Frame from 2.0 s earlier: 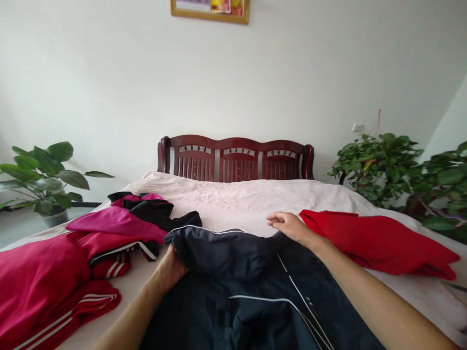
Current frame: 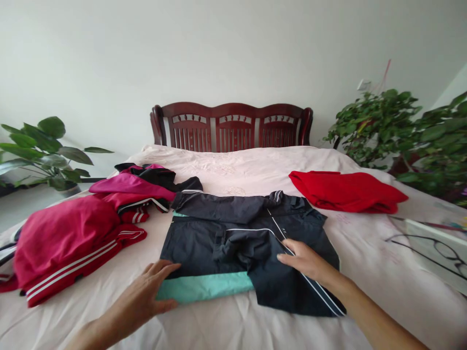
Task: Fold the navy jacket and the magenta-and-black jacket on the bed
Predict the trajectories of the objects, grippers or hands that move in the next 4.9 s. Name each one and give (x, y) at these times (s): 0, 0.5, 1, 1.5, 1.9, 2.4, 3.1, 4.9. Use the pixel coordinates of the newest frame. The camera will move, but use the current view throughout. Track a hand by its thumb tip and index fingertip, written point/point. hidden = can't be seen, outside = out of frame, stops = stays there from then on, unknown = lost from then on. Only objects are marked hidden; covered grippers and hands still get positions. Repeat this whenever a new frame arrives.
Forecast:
navy jacket with teal panels: (248, 243) (249, 231) (247, 222) (240, 224) (240, 227) (242, 224) (240, 225) (239, 229)
left hand: (176, 293)/(183, 266) (174, 261)/(176, 263) (213, 212)/(210, 199) (219, 192)/(214, 195) (193, 219)/(200, 216) (174, 248)/(188, 243) (166, 229)/(172, 227) (173, 247)/(169, 239)

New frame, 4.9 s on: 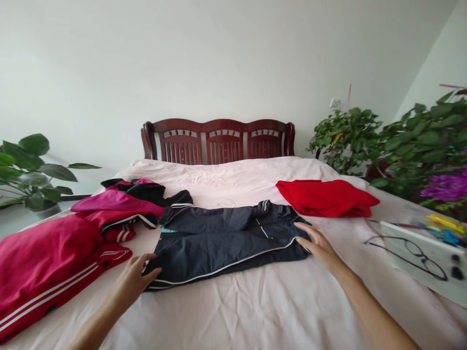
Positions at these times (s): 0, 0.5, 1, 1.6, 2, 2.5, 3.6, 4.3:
navy jacket with teal panels: (228, 241) (228, 249) (226, 275) (237, 268) (235, 267) (230, 270) (231, 271) (239, 270)
left hand: (160, 266)/(156, 257) (159, 263)/(155, 248) (150, 276)/(149, 254) (166, 254)/(170, 246) (159, 235)/(152, 230) (159, 241)/(155, 226) (179, 245)/(179, 236) (179, 247)/(181, 237)

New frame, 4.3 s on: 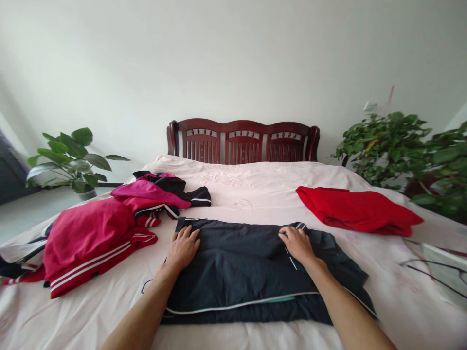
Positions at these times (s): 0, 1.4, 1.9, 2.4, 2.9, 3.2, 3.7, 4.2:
navy jacket with teal panels: (255, 270) (255, 267) (256, 266) (255, 267) (250, 268) (246, 267) (236, 269) (252, 273)
left hand: (198, 238)/(200, 229) (170, 269)/(164, 269) (167, 265)/(163, 267) (172, 262)/(167, 265) (179, 246)/(183, 249) (177, 242)/(184, 233) (192, 227)/(196, 216) (246, 251)/(243, 240)
right hand: (280, 233)/(280, 232) (274, 271)/(276, 255) (274, 270)/(276, 255) (274, 270)/(277, 256) (248, 260)/(249, 240) (220, 255)/(224, 239) (210, 230)/(191, 228) unknown

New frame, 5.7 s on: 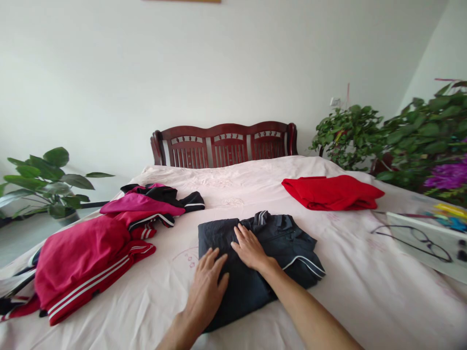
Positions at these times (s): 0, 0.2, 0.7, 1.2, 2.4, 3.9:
navy jacket with teal panels: (250, 266) (248, 273) (204, 279) hidden (247, 266) (231, 255)
left hand: (225, 272)/(227, 254) (210, 260)/(206, 249) (179, 242)/(183, 236) (248, 253)/(244, 234) (282, 305)/(285, 282) (246, 299)/(249, 269)
right hand: (232, 243)/(235, 228) (232, 242)/(235, 227) (204, 240)/(205, 232) unknown

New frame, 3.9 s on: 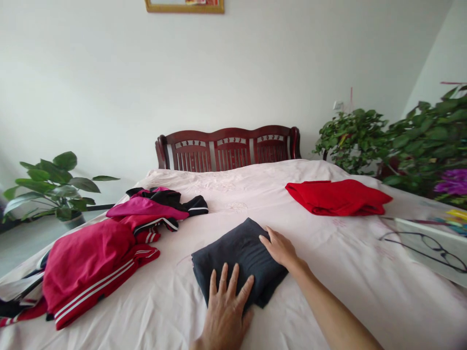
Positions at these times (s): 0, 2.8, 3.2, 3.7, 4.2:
navy jacket with teal panels: (239, 262) (342, 188) (307, 185) stops
left hand: (251, 307)/(254, 275) (217, 274)/(210, 259) (216, 283)/(216, 260) (133, 248)/(140, 235) unknown
right hand: (261, 236)/(264, 226) (343, 202)/(347, 200) (271, 230)/(271, 225) (262, 236)/(259, 234) (263, 236)/(259, 235)

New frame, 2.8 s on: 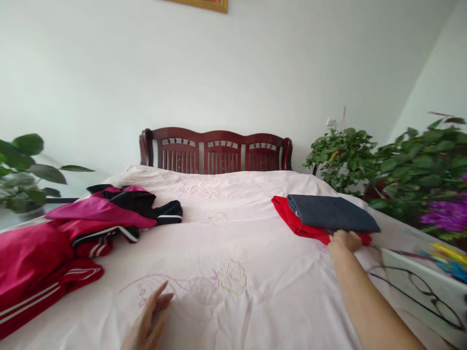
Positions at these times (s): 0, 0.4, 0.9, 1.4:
navy jacket with teal panels: (330, 212) (288, 210) stops
left hand: (168, 310)/(166, 286) (165, 322)/(173, 288) (61, 267)/(78, 248) unknown
right hand: (329, 225)/(334, 223) (247, 252)/(248, 245) (236, 258)/(234, 254) (237, 258)/(234, 255)

